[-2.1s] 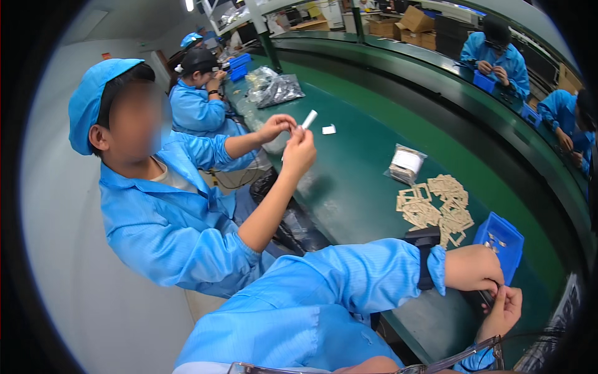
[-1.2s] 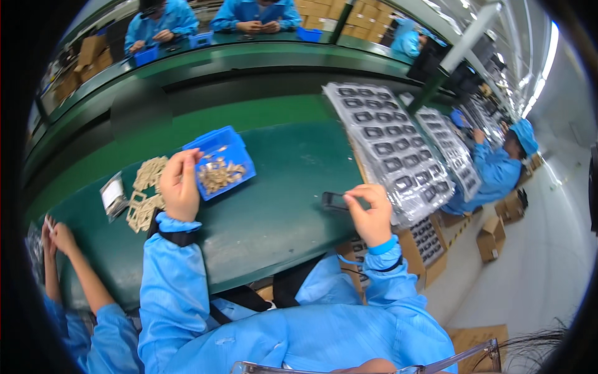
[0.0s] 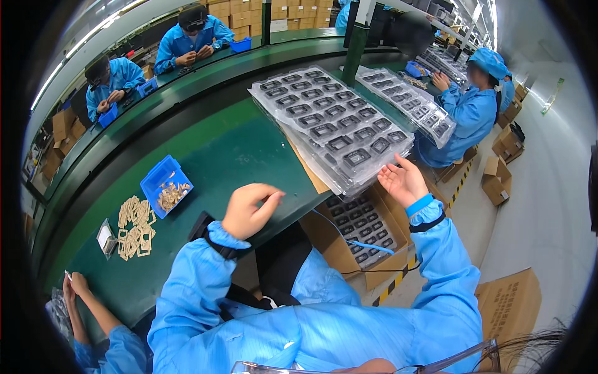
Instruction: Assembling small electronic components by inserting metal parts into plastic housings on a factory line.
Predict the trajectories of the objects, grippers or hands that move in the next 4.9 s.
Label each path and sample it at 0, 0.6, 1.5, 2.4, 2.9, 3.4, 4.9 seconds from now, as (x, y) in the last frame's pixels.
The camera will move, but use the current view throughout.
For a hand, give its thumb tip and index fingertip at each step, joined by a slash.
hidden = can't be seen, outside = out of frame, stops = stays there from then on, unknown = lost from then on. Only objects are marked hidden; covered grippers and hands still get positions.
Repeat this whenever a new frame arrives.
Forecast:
black plastic housing: (356, 158) (360, 141) (371, 159) (395, 161) (467, 276) (433, 325) (371, 276)
clear tray of black housings: (325, 116) (328, 108) (335, 118) (359, 101) (453, 175) (449, 251) (372, 236)
left hand: (278, 197)/(280, 196) (315, 139)/(326, 153) (274, 86)/(272, 89) (283, 50)/(283, 51) (412, 124)/(401, 111) (416, 223)/(421, 211) (327, 224)/(324, 221)
right hand: (397, 154)/(389, 164) (402, 132)/(389, 139) (404, 139)/(395, 134) (439, 142)/(435, 127) (495, 262)/(499, 246) (458, 324)/(468, 314) (390, 273)/(398, 269)

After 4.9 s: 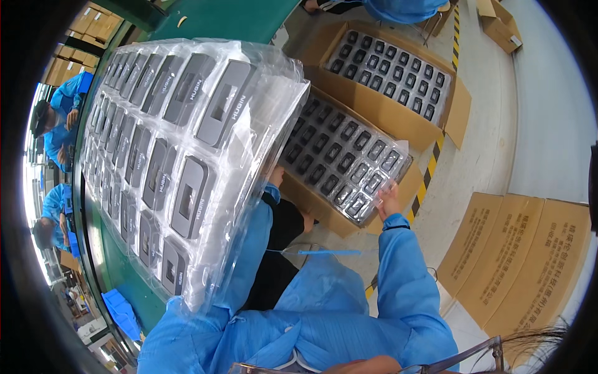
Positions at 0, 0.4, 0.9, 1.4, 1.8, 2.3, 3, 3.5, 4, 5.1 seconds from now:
clear tray of black housings: (336, 154) (335, 153) (333, 171) stops
left hand: (276, 167)/(275, 162) (284, 173)/(283, 168) (313, 198)/(312, 194) (370, 282)/(374, 273) outside/(240, 370) (169, 312)/(172, 306) (179, 313)/(184, 307) (183, 322)/(188, 315) (186, 327)/(190, 319) (193, 326)/(198, 320)
right hand: (379, 193)/(389, 180) (368, 190)/(388, 179) (350, 199)/(363, 190) (343, 243)/(340, 231) (361, 239)/(358, 234) (242, 230)/(271, 177) (172, 288)/(138, 248) unknown

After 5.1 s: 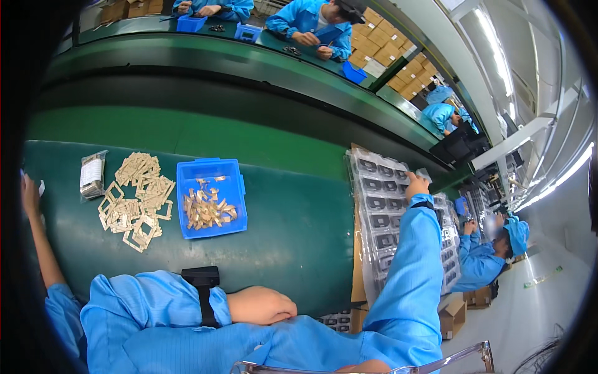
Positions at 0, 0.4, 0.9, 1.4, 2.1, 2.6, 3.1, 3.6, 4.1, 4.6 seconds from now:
black plastic housing: hidden hidden (412, 182) (406, 174) (297, 218) (298, 228) stops
beige rectangular adhesive frame: hidden hidden hidden hidden hidden hidden hidden (143, 214) (228, 209) (240, 216)
left hand: (289, 317)/(293, 317) (284, 320)/(290, 315) (289, 317)/(295, 315) (289, 318)/(293, 316) (289, 309)/(293, 308) (159, 252)/(157, 238) (147, 237)/(140, 230) (147, 222)/(134, 200) (227, 225)/(224, 199) (240, 237)/(233, 201)
right hand: (412, 189)/(407, 173) (411, 187)/(406, 175) (409, 189)/(412, 185) (402, 174)/(406, 170) (308, 212)/(304, 216) (286, 293)/(274, 266) outside (257, 246)/(248, 228) (246, 216)/(251, 193) (259, 216)/(260, 199)

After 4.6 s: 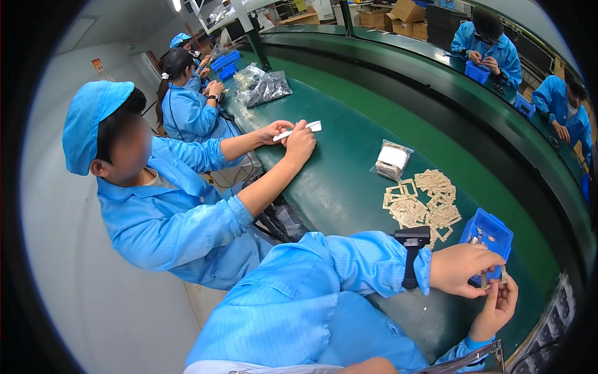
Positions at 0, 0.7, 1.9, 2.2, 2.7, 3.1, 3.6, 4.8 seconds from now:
beige rectangular adhesive frame: (493, 277) (495, 282) (439, 297) stops
white paper slip: (316, 127) (316, 127) (316, 127) (329, 128) (354, 131) (512, 285) (495, 273) (486, 275)
left hand: (481, 291)/(500, 264) (479, 291)/(495, 276) (347, 129)/(330, 131) (345, 133)/(335, 136) (344, 129)/(342, 122) (474, 255)/(483, 241) (464, 277)/(488, 258) (468, 265)/(473, 264)
right hand: (495, 286)/(504, 274) (498, 284)/(506, 272) (447, 293)/(449, 290) (455, 287)/(458, 284) (457, 285)/(459, 282) (482, 279)/(490, 260) (477, 284)/(480, 276) (479, 289)/(482, 285)

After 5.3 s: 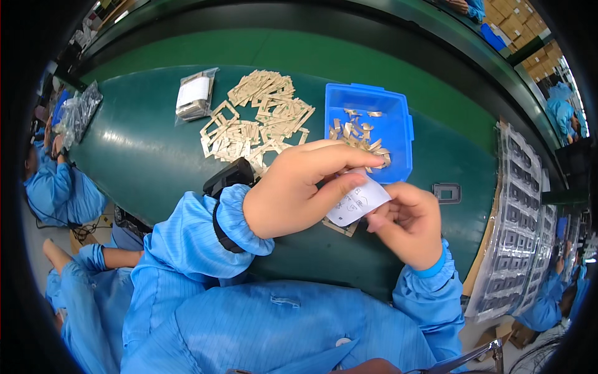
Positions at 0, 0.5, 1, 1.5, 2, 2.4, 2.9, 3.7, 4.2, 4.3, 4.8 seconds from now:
beige rectangular adhesive frame: (341, 224) (341, 224) (341, 224) (341, 224) (342, 232) (343, 257) stops
white paper slip: (358, 199) (387, 200) (76, 227) hidden hidden hidden hidden (77, 114) stops
left hand: (357, 178)/(376, 164) (356, 207)/(368, 209) (81, 241)/(74, 250) (193, 245)/(196, 238) (313, 259)/(324, 256) (377, 194)/(386, 192) (376, 216)/(381, 221) (375, 214)/(380, 219) (380, 208)/(383, 211) (379, 205)/(382, 206) (372, 209)/(379, 212)
right hand: (368, 218)/(367, 203) (389, 215)/(391, 222) (397, 185)/(399, 184) (380, 186)/(383, 186) (349, 214)/(353, 189) (363, 207)/(361, 200) (372, 218)/(376, 206) (381, 213)/(388, 209) (378, 207)/(384, 197) (375, 205)/(378, 194) (368, 216)/(374, 202)

